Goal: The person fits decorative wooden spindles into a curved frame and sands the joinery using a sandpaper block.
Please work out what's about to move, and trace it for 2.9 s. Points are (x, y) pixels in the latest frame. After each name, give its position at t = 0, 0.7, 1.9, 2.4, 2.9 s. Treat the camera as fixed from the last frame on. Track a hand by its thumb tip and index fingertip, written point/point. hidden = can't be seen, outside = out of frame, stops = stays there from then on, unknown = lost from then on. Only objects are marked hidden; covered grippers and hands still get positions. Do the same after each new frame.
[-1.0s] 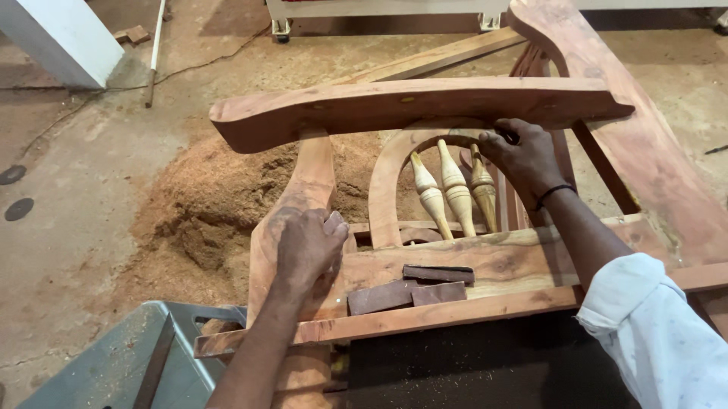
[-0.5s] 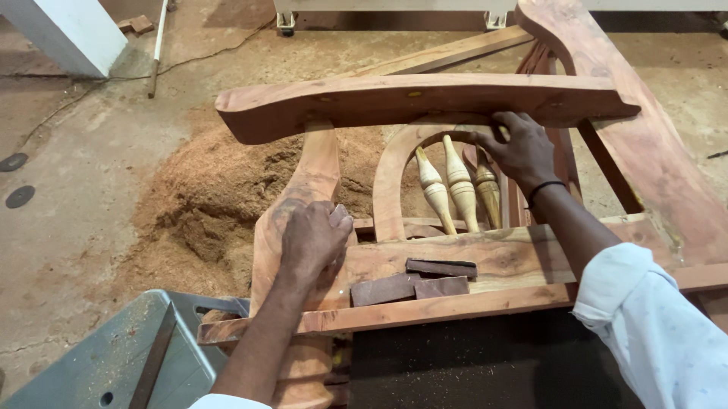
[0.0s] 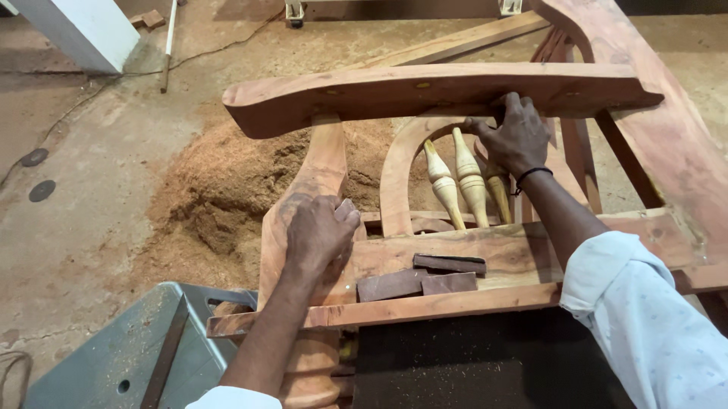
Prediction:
right hand: (467, 123)/(504, 107) (413, 178)/(415, 144) (410, 157)/(426, 141) stops

